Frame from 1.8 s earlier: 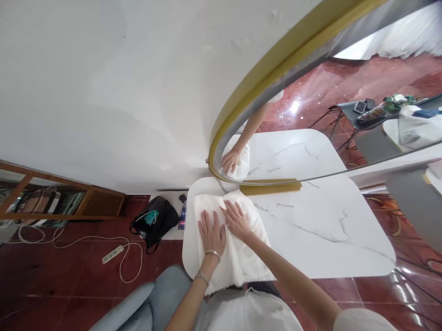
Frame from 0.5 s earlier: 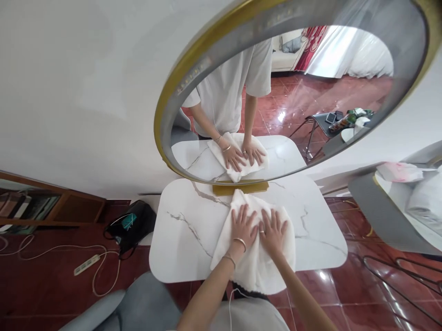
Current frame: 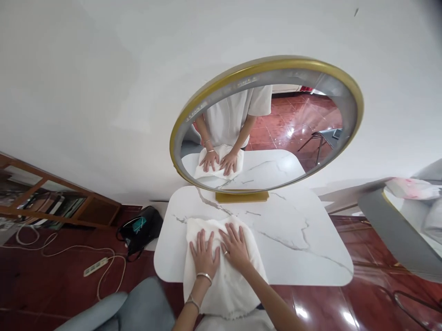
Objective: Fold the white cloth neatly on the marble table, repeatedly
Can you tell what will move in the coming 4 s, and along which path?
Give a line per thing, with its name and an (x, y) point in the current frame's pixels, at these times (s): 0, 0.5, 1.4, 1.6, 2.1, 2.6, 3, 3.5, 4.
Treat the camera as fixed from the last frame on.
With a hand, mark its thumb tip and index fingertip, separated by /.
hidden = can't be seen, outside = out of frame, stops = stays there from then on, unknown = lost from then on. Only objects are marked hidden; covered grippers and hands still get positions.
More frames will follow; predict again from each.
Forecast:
white cloth: (222, 267) (250, 260) (250, 269) (247, 264) (239, 266) (248, 270) (222, 180) (216, 154) (205, 165)
left hand: (215, 248)/(213, 234) (226, 224)/(223, 214) (223, 234)/(221, 239) (219, 233)/(217, 240) (205, 229)/(205, 238) (193, 225)/(195, 229) (152, 155)/(154, 159) (180, 158)/(171, 146) (175, 163)/(176, 156)
right hand: (224, 244)/(220, 231) (265, 227)/(262, 215) (235, 236)/(235, 234) (252, 234)/(254, 234) (283, 240)/(285, 245) (308, 241)/(305, 238) (292, 151)/(294, 144) (215, 156)/(199, 145) (197, 147)/(194, 143)

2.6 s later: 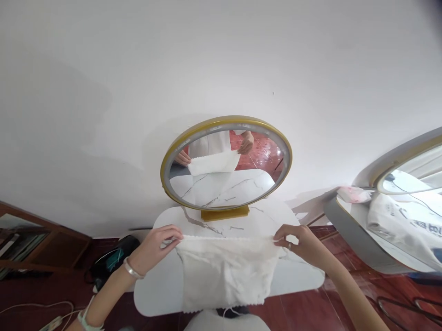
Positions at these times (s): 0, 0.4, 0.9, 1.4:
white cloth: (228, 272) (203, 193) (200, 175) (191, 185)
left hand: (180, 237)/(181, 242) (148, 177)/(149, 180) (170, 180)/(162, 170) (164, 184)/(166, 178)
right hand: (274, 240)/(273, 239) (246, 170)/(247, 166) (200, 176)/(186, 168) (184, 170)/(182, 167)

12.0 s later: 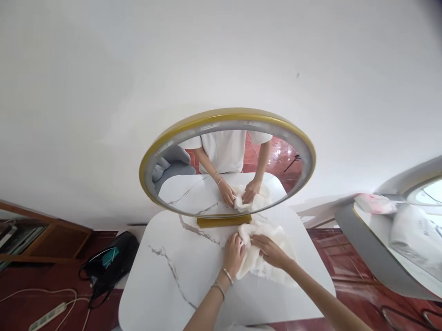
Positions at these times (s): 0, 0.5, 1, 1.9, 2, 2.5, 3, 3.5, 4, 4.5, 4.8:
white cloth: (264, 250) (269, 267) (270, 280) (261, 275) (258, 273) (281, 273) (309, 255) (314, 278) (333, 313) (282, 262) (272, 259)
left hand: (240, 246)/(243, 244) (240, 263)/(248, 263) (237, 261)/(248, 258) (229, 261)/(226, 270) (228, 259)/(225, 265) (232, 250)/(226, 254) (247, 239)/(243, 241) (249, 263)/(240, 264) (252, 310)/(250, 326) (247, 233)/(247, 221) (253, 235)/(252, 223)
right hand: (258, 251)/(248, 243) (275, 234)/(270, 224) (266, 249)/(257, 247) (275, 238)/(273, 238) (277, 238)/(276, 238) (318, 236)/(315, 236) (384, 242)/(370, 240) (387, 260)/(381, 258) outside/(436, 300) (306, 219)/(304, 211) (281, 239)/(278, 228)

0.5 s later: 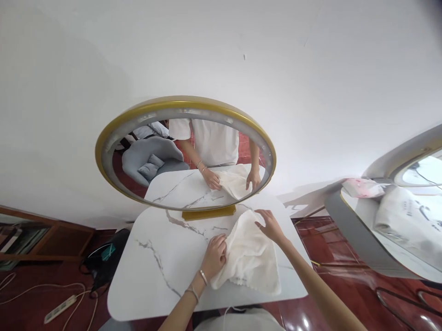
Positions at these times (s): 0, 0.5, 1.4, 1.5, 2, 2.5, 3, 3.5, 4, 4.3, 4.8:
white cloth: (249, 255) (247, 266) (238, 262) (235, 261) (245, 258) (265, 239) (266, 260) (272, 290) (259, 249) (255, 247) (260, 239)
left hand: (222, 252)/(229, 252) (215, 250)/(226, 247) (204, 250)/(202, 258) (202, 248)/(200, 254) (196, 239)/(193, 243) (206, 228)/(205, 230) (202, 249)/(198, 250) (194, 290)/(194, 304) (226, 224)/(227, 212) (236, 225)/(236, 215) (241, 209)/(238, 203)
right hand: (257, 223)/(252, 214) (247, 237)/(238, 236) (257, 227)/(255, 227) (258, 227)/(257, 227) (285, 222)/(284, 222) (337, 223)/(325, 222) (339, 240)/(336, 239) (385, 288)/(376, 275) (281, 207)/(283, 200) (263, 228)/(262, 218) (267, 219)/(265, 208)

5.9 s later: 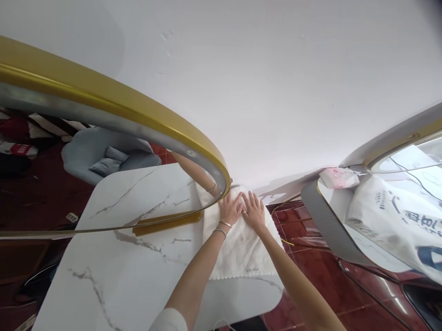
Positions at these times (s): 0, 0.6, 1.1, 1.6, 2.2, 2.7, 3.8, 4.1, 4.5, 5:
white cloth: (239, 235) (238, 246) (234, 235) (229, 275) (219, 282) (225, 278) (183, 270) (170, 274) (150, 277) (132, 263)
left hand: (242, 203)/(241, 192) (240, 214)/(241, 202) (257, 213)/(256, 199) (226, 268)/(225, 250) (221, 301)/(218, 279) (226, 301)/(223, 276) (168, 243)/(161, 228) (157, 245)/(152, 229) (150, 231)/(153, 219) (120, 225)/(122, 217)
right hand: (243, 205)/(243, 193) (247, 241)/(246, 224) (251, 240)/(252, 223) (238, 292)/(237, 267) (230, 293)/(227, 273) (233, 246)/(237, 228) (187, 233)/(192, 218) (168, 243)/(174, 226) (150, 246)/(156, 230) (129, 231)/(139, 220)

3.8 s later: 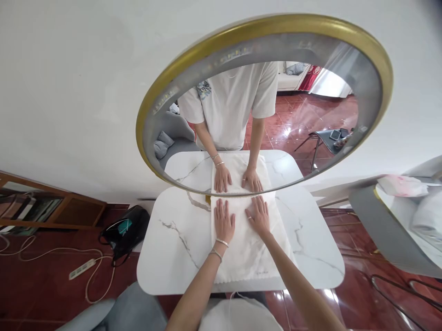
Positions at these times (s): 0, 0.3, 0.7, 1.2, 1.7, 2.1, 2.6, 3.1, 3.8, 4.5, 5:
white cloth: (249, 237) (237, 238) (219, 237) (198, 225) (186, 225) (184, 250) (205, 243) (178, 257) (229, 252) (201, 261) (279, 249)
left hand: (233, 213)/(227, 200) (222, 213)/(219, 200) (215, 202)/(216, 193) (188, 193)/(187, 187) (168, 197)/(167, 190) (170, 229)/(168, 216) (201, 216)/(200, 203) (154, 259)/(144, 245) (221, 233)/(222, 217) (189, 245)/(185, 231) (264, 233)/(264, 218)
right hand: (248, 208)/(253, 197) (232, 214)/(235, 201) (217, 214)/(220, 201) (195, 200)/(200, 193) (174, 202)/(176, 191) (177, 232)/(176, 219) (202, 224)/(208, 210) (158, 249)/(158, 233) (231, 244)/(234, 228) (203, 252)/(200, 235) (282, 240)/(281, 226)

